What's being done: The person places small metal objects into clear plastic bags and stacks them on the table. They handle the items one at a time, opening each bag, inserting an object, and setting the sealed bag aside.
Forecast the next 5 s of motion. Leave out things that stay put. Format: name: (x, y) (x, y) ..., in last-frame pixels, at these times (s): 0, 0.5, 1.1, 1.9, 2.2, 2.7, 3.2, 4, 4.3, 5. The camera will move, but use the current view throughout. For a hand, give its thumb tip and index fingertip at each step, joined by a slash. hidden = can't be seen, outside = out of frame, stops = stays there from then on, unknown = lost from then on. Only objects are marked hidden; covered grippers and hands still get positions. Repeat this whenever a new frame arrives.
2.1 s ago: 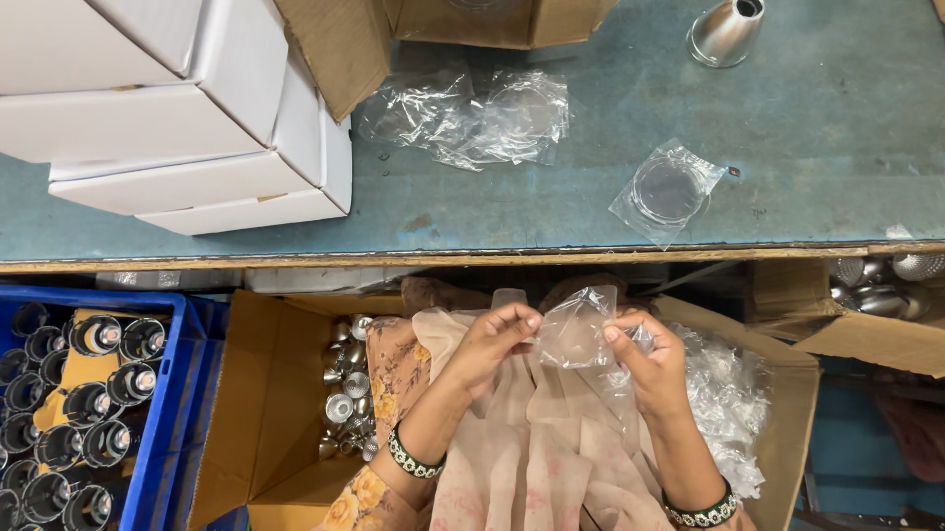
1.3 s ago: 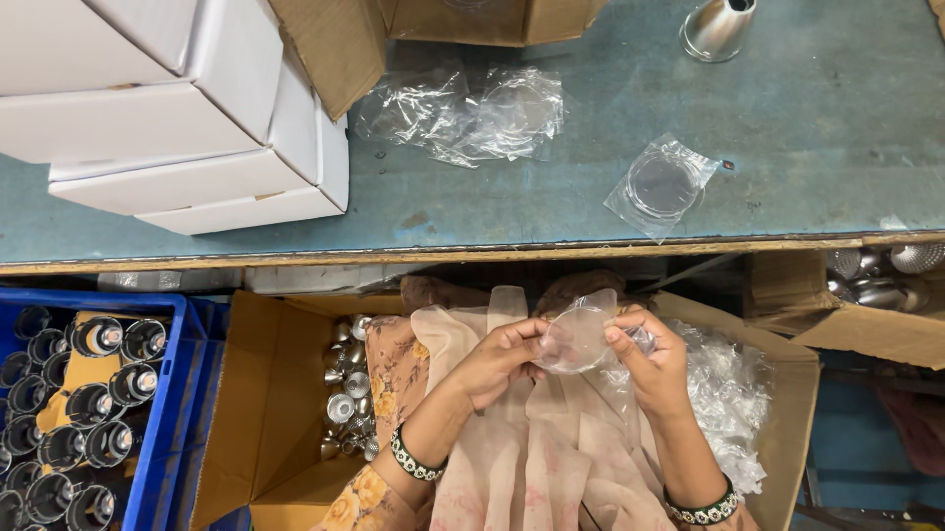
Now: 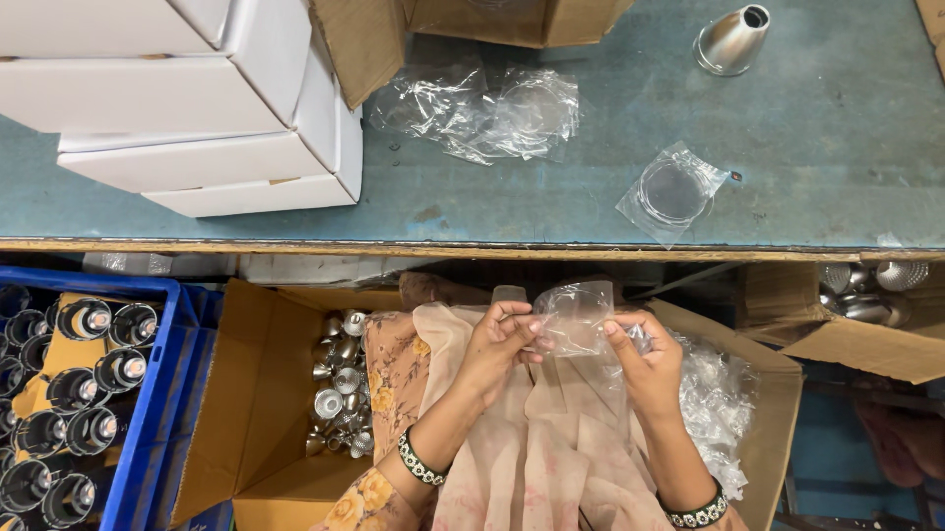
clear round disc: (567, 319) (570, 314) (669, 193) (670, 192) (670, 191) (670, 191) (670, 191) (670, 191) (670, 191) hidden
clear plastic bag: (576, 317) (603, 314) hidden hidden hidden hidden hidden hidden hidden hidden
bunch of crumpled plastic bags: (626, 369) (624, 363) (537, 393) (533, 387) (546, 390) (552, 386) (557, 384) (564, 273) (586, 291) (634, 349)
clear round disc: hidden hidden hidden hidden hidden (521, 97) (502, 140) (501, 238) (529, 258) (626, 208)
clear plastic bag: hidden hidden hidden hidden hidden (517, 113) (498, 147) (500, 230) (543, 244) (630, 324)
left hand: (535, 326)/(529, 309) (531, 319)/(519, 298) (627, 179)/(625, 163) (655, 219)/(679, 193) (677, 203)/(682, 134) (505, 116)/(484, 56) (469, 162)/(468, 152) (463, 257)/(450, 243) (482, 258)/(477, 251) (584, 205)/(582, 206)
right hand: (607, 327)/(607, 325) (647, 319)/(644, 319) (541, 336)/(541, 339) (524, 353)/(532, 348) (538, 344)/(532, 339) (539, 337)/(529, 337) (537, 331)/(525, 328) (545, 206)/(543, 211) (583, 221)/(574, 228) (657, 303)/(659, 310)

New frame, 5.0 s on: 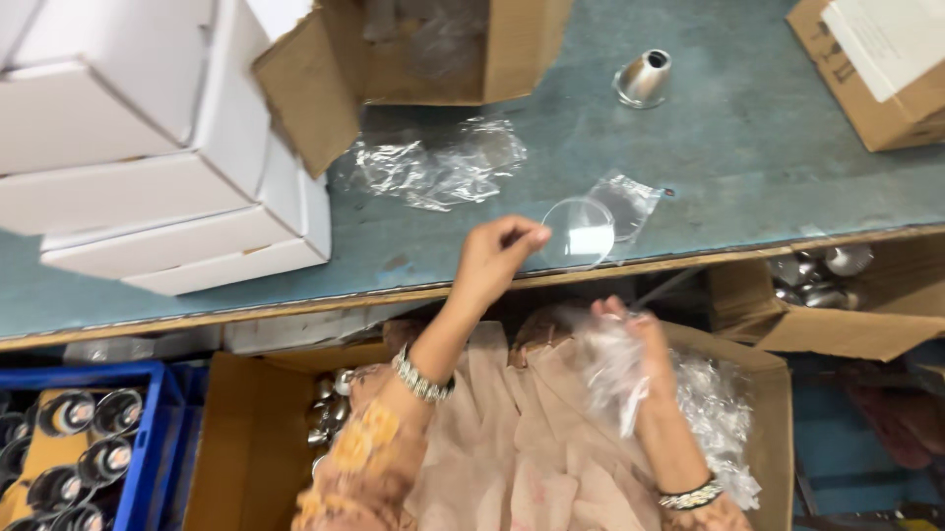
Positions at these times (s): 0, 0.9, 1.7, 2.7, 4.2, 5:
bunch of crumpled plastic bags: (616, 366) (543, 428) (587, 376) (609, 377) (630, 364) (681, 264)
clear round disc: (577, 233) (610, 211) (610, 211) (610, 211) (610, 211) hidden
clear round disc: hidden hidden (527, 304) (537, 317) (543, 308) (615, 208)
left hand: (542, 235)/(542, 237) (475, 180)/(434, 125) (531, 314)/(526, 272) (507, 328)/(504, 316) (500, 309)/(501, 303) (469, 266)/(453, 253)
right hand: (629, 318)/(632, 324) (517, 368)/(515, 367) (574, 329)/(559, 311) (599, 318)/(597, 311) (621, 300)/(618, 297) (676, 199)/(686, 193)

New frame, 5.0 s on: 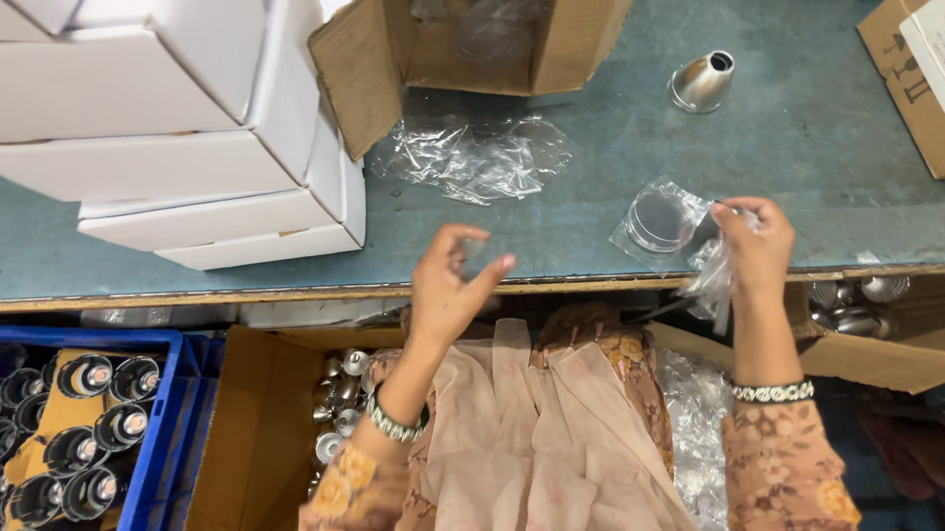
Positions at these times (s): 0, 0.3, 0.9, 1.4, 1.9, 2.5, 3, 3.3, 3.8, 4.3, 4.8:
bunch of crumpled plastic bags: (713, 276) (703, 275) (700, 279) (573, 280) (567, 260) (580, 284) (602, 300) (717, 292) (709, 282) (670, 289) (598, 347)
clear round disc: hidden hidden hidden (518, 198) (506, 204) (533, 214) (544, 220) (689, 205) (663, 215) stops
clear plastic bag: hidden hidden (483, 136) (521, 191) (498, 198) (519, 202) (520, 208) (480, 196) (446, 229) hidden hidden
left hand: (500, 261)/(483, 246) (509, 180)/(482, 123) (482, 139)/(467, 128) (498, 182)/(492, 186) (474, 183)/(469, 189) (506, 191)/(498, 198) (492, 190)/(491, 196) (437, 185)/(441, 198) (428, 196)/(418, 199) (521, 213)/(493, 174) (596, 307)/(600, 302)
right hand: (715, 209)/(726, 203) (716, 211)/(726, 213) (725, 212)/(730, 215) (557, 206)/(552, 205) (561, 196)/(581, 176) (578, 207)/(568, 202) (586, 233)/(584, 231) (718, 216)/(715, 222) (695, 214)/(706, 204) (649, 257)/(663, 254) (558, 369)/(594, 319)

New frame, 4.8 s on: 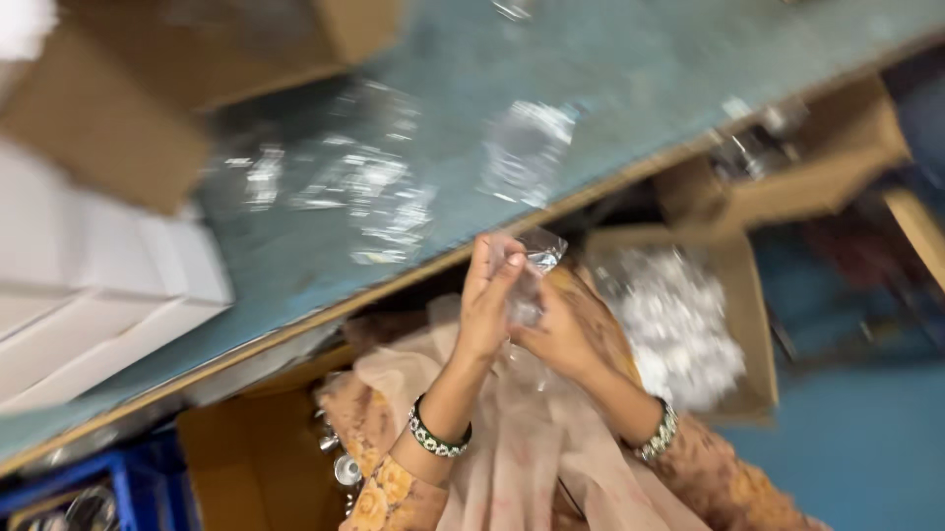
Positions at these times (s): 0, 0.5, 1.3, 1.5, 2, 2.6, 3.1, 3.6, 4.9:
bunch of crumpled plastic bags: (529, 288) (596, 365) (676, 296) (666, 278) hidden hidden hidden hidden hidden
clear round disc: (391, 214) (391, 214) (391, 214) (391, 214) (391, 214) (391, 214) (394, 193) (451, 281) (541, 115)
clear plastic bag: (391, 220) (391, 220) (391, 220) (391, 220) (391, 220) (391, 220) (397, 201) (451, 281) (334, 328)
left hand: (507, 253)/(510, 246) (596, 331)/(604, 309) (419, 404)/(427, 396) (415, 409)/(423, 399) (421, 409)/(431, 400) (400, 274)/(385, 262) (414, 202)/(360, 161) (446, 281)/(432, 257) (329, 283)/(347, 283)
right hand: (502, 323)/(519, 260) (579, 346)/(576, 323) (669, 292)/(692, 276) (659, 288)/(684, 270) (683, 285)/(689, 286) (547, 278)/(548, 280) (578, 280)/(580, 271) (541, 257)/(536, 249) (576, 104)/(578, 100)

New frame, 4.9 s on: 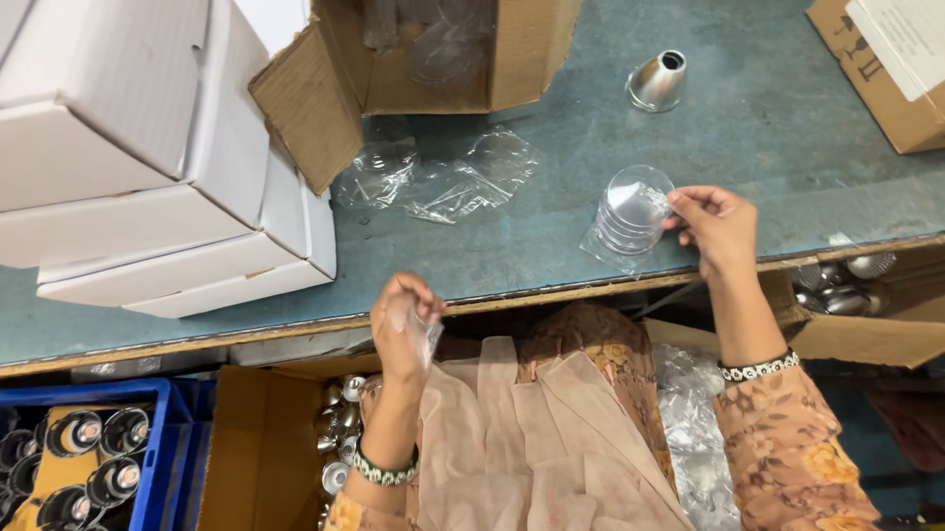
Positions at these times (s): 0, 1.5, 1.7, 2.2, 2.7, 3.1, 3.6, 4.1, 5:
clear round disc: (639, 198) (622, 207) (622, 207) (622, 207) hidden hidden hidden hidden hidden
clear plastic bag: (418, 327) (485, 161) (469, 143) (489, 168) (458, 212) (378, 213) (416, 194) (375, 172) (377, 176)
clear round disc: (501, 158) (499, 173) (494, 177) (528, 179) (637, 204) stops
clear plastic bag: (502, 158) (501, 173) (495, 180) (530, 179) (497, 216) (408, 220) hidden hidden hidden
clear plastic bag: (447, 193) (447, 193) (447, 193) (447, 193) (447, 193) (447, 193) (444, 194) (393, 175) hidden
left hand: (415, 287)/(431, 292) (495, 180)/(466, 144) (480, 157)/(463, 143) (492, 168)/(493, 151) (462, 207)/(462, 191) (404, 200)/(382, 206) (440, 207)/(419, 175) (374, 173)/(366, 160) (369, 151)/(356, 141)
right hand: (674, 197)/(677, 194) (695, 198)/(696, 197) (700, 195)/(700, 197) (636, 195)/(636, 188) (679, 172)/(676, 170) (678, 190)/(680, 185) (715, 186)/(711, 189) stops

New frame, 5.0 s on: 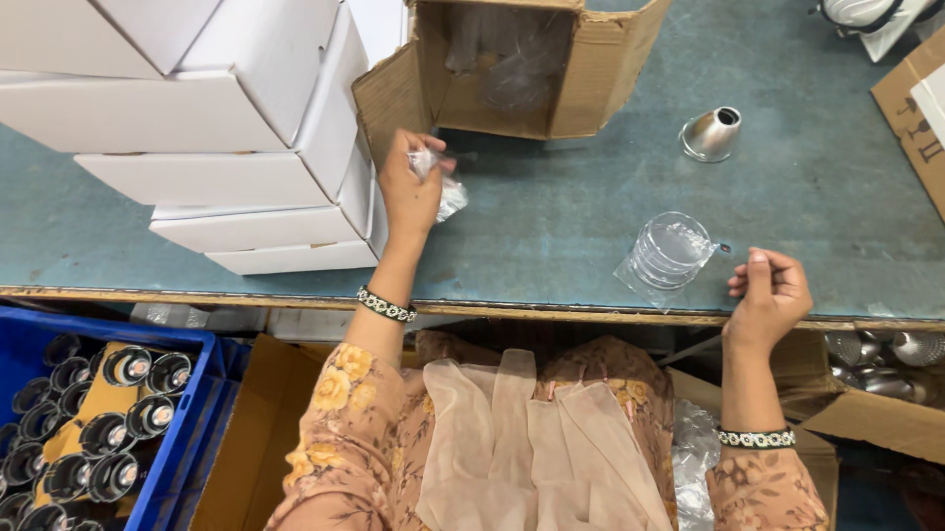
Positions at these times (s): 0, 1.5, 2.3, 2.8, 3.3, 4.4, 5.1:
clear plastic bag: (440, 183) (489, 262) (529, 361) (551, 392) (534, 373) (528, 382) (512, 388)
clear round disc: hidden (539, 223) (571, 334) (592, 349) (580, 344) (575, 354) (564, 378)
clear plastic bag: hidden (534, 212) (570, 324) (594, 342) (590, 341) (578, 356) (569, 378)
left hand: (435, 161)/(426, 151) (516, 240)/(508, 224) (536, 332)/(540, 329) (574, 362)/(572, 366) (555, 354)/(548, 343) (541, 350)/(543, 346) (523, 361)/(528, 357)
right hand: (759, 251)/(755, 254) (767, 274)/(761, 276) (577, 371)/(574, 368) (615, 350)/(599, 348) (594, 356)/(591, 348) (622, 360)/(629, 350) (622, 375)/(623, 367)

